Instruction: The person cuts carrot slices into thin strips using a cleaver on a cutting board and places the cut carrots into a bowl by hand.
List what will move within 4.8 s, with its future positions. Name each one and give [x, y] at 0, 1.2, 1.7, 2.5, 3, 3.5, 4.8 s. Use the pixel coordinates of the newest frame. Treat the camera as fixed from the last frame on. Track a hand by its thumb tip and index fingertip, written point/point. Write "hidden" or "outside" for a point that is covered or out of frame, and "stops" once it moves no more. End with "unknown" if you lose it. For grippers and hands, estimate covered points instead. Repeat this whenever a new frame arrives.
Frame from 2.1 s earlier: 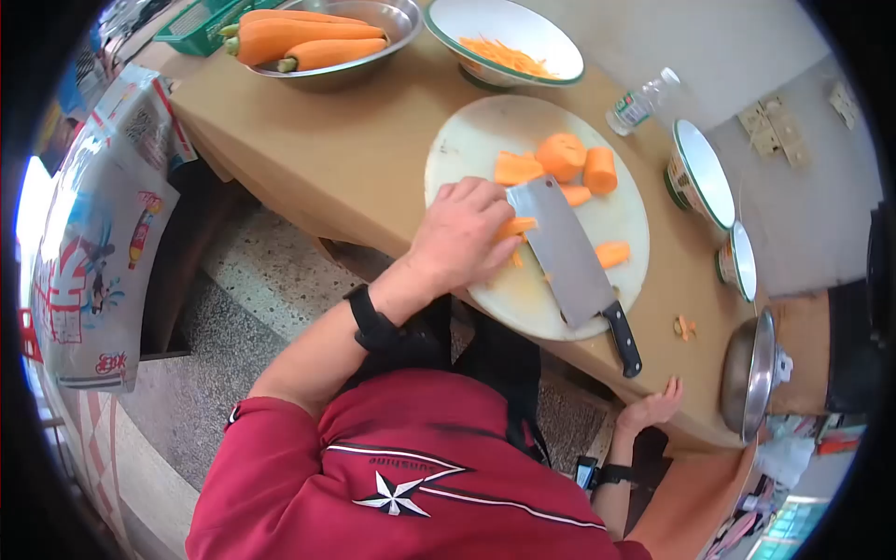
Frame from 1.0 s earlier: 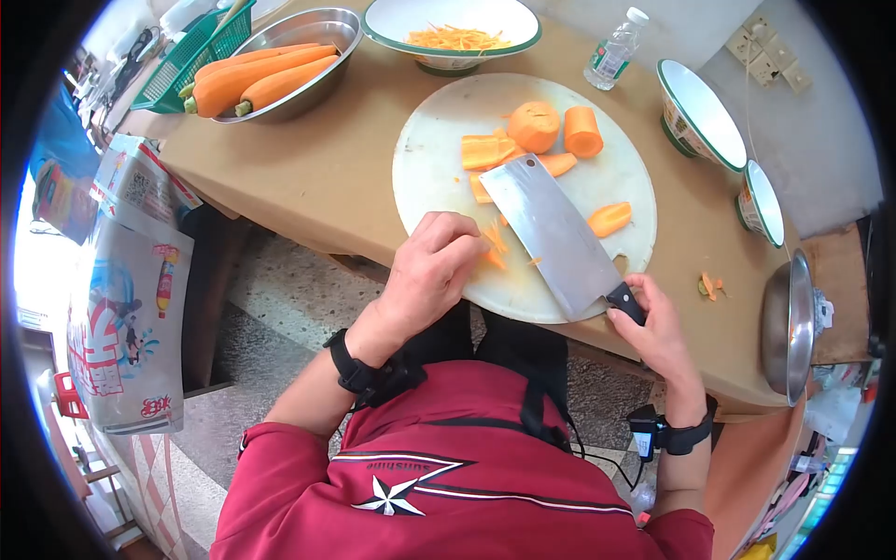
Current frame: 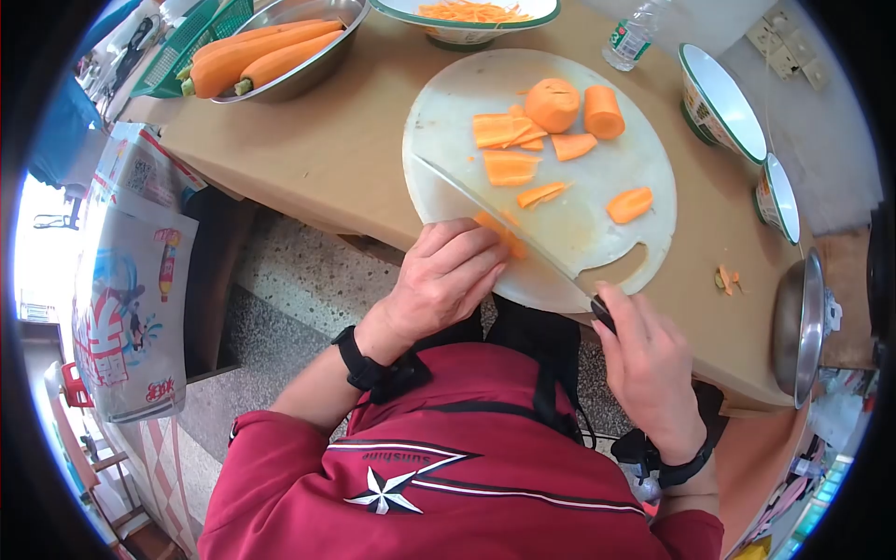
cleaver with black handle: [511, 235] [482, 200] [522, 228] [512, 235] [458, 182] [522, 232] [520, 221]
right hand: [603, 329]/[605, 286] [556, 292]/[574, 271] [593, 330]/[608, 293] [589, 334]/[601, 294] [539, 271]/[559, 258] [597, 337]/[611, 300] [592, 318]/[602, 288]

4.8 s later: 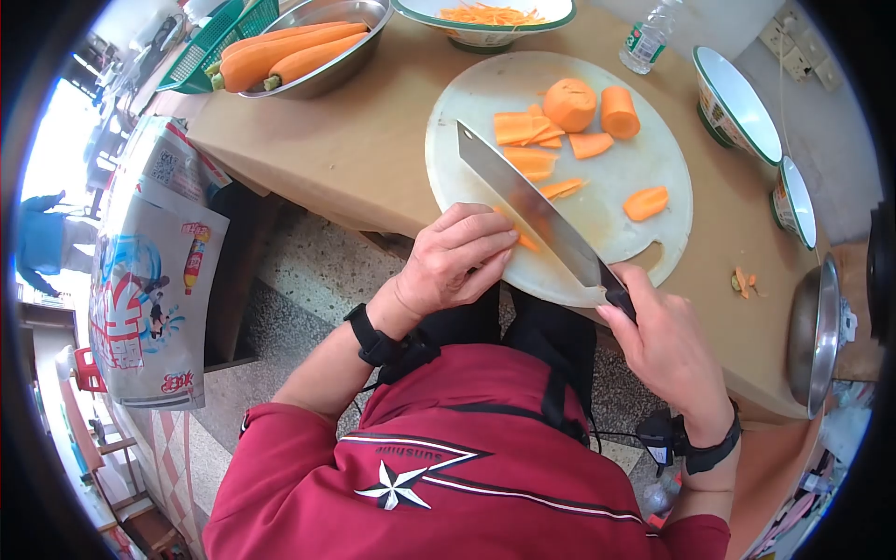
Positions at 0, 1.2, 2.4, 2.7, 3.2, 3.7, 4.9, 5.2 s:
cleaver with black handle: [538, 214] [476, 165] [526, 215] [467, 163] [528, 215] [523, 223] stops
right hand: [606, 310]/[617, 281] [545, 244]/[566, 227] [593, 311]/[606, 284] [538, 242]/[559, 225] [597, 312]/[606, 281] [596, 321]/[608, 292] [597, 317]/[606, 278] [594, 324]/[605, 283]

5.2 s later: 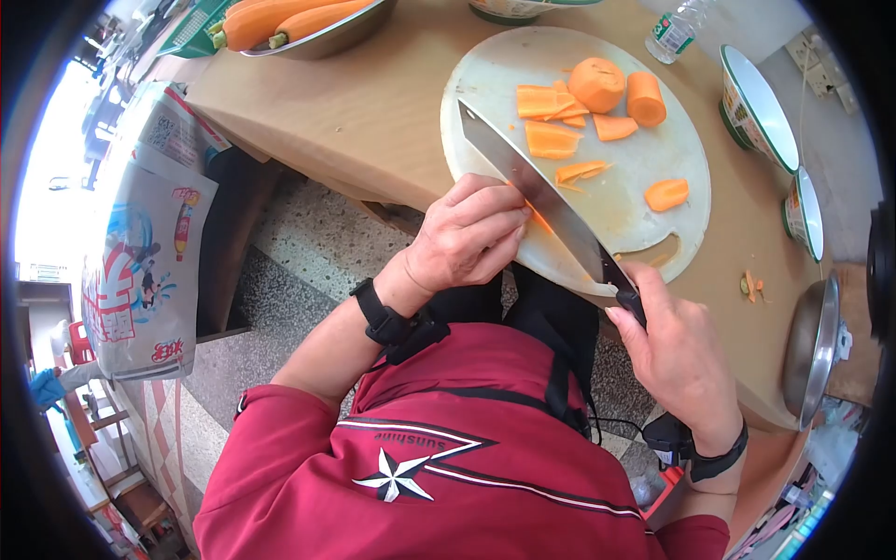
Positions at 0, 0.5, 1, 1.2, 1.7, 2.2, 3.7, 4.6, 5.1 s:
cleaver with black handle: [543, 200] [523, 190] [498, 140] [534, 175] [553, 204] [550, 211] [542, 200] [492, 141] [545, 193]
right hand: [613, 315]/[628, 273] [601, 308]/[614, 264] [570, 234]/[591, 224] [605, 277]/[622, 254] [619, 315]/[633, 271] [624, 323]/[637, 274] [615, 313]/[628, 266] [562, 235]/[584, 216] [614, 302]/[630, 264]

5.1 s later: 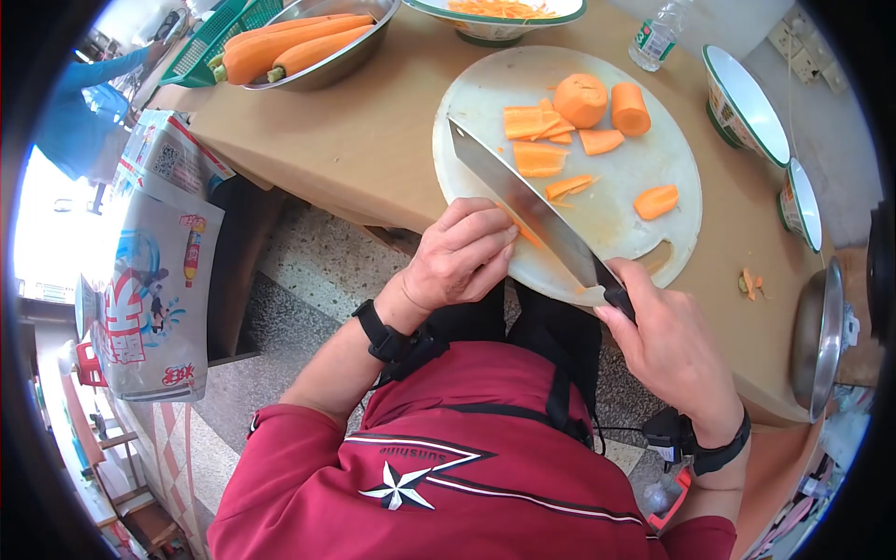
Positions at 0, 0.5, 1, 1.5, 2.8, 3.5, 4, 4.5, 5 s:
cleaver with black handle: [532, 211] [533, 220] [488, 177] [530, 208] [495, 185] [516, 200] [495, 170] [513, 186] [526, 188]
stack of thin carrot slices: [521, 227] [521, 229] [519, 227] [517, 225] [498, 204] [517, 221] [510, 211] [527, 226] [526, 225]
left hand: [502, 244]/[514, 232] [502, 245]/[514, 233] [501, 245]/[513, 233] [501, 249]/[511, 230] [494, 245]/[511, 229] [490, 236]/[509, 217] [490, 233]/[499, 208] [503, 249]/[520, 226] [503, 251]/[519, 224]
right hand: [605, 311]/[618, 273] [609, 323]/[619, 278] [560, 265]/[577, 242] [601, 305]/[609, 267] [571, 278]/[593, 264] [589, 299]/[608, 276] [562, 256]/[585, 240] [579, 277]/[604, 266] [592, 278]/[612, 258]

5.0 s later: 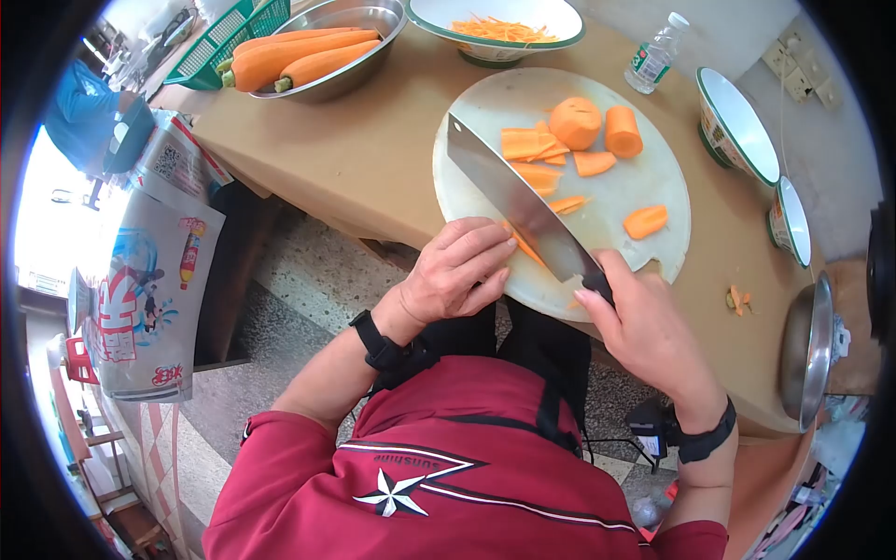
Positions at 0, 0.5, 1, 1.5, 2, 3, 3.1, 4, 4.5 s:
cleaver with black handle: [521, 207] [529, 221] [537, 234] [538, 237] [504, 202] [527, 223] [528, 224] [519, 219] [478, 175]

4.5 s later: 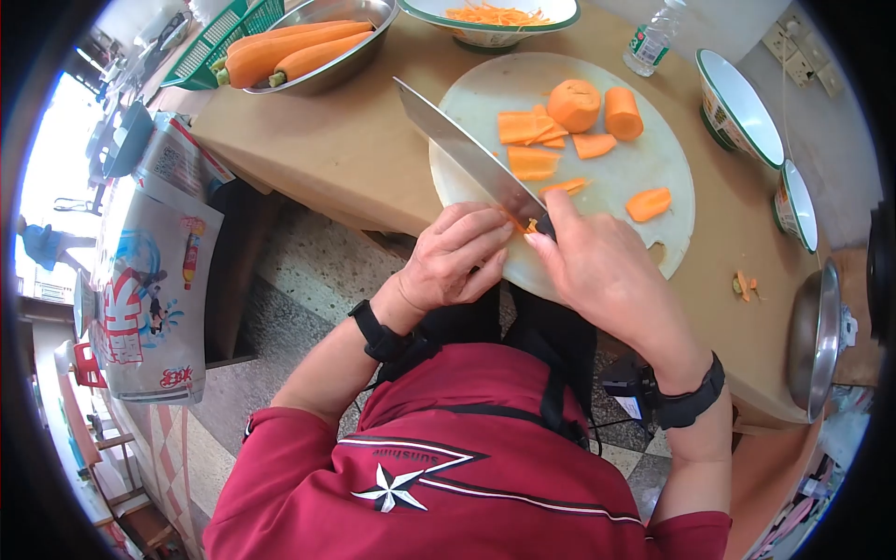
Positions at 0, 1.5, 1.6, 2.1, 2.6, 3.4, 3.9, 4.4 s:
cleaver with black handle: [473, 158] [539, 208] [540, 209] [538, 212] [531, 211] [509, 171] [532, 199] [530, 204]
right hand: [537, 238]/[560, 223] [606, 308]/[617, 270] [605, 308]/[617, 270] [607, 309]/[617, 275] [600, 311]/[616, 276] [571, 257]/[591, 242] [599, 294]/[610, 259] [596, 303]/[605, 264]

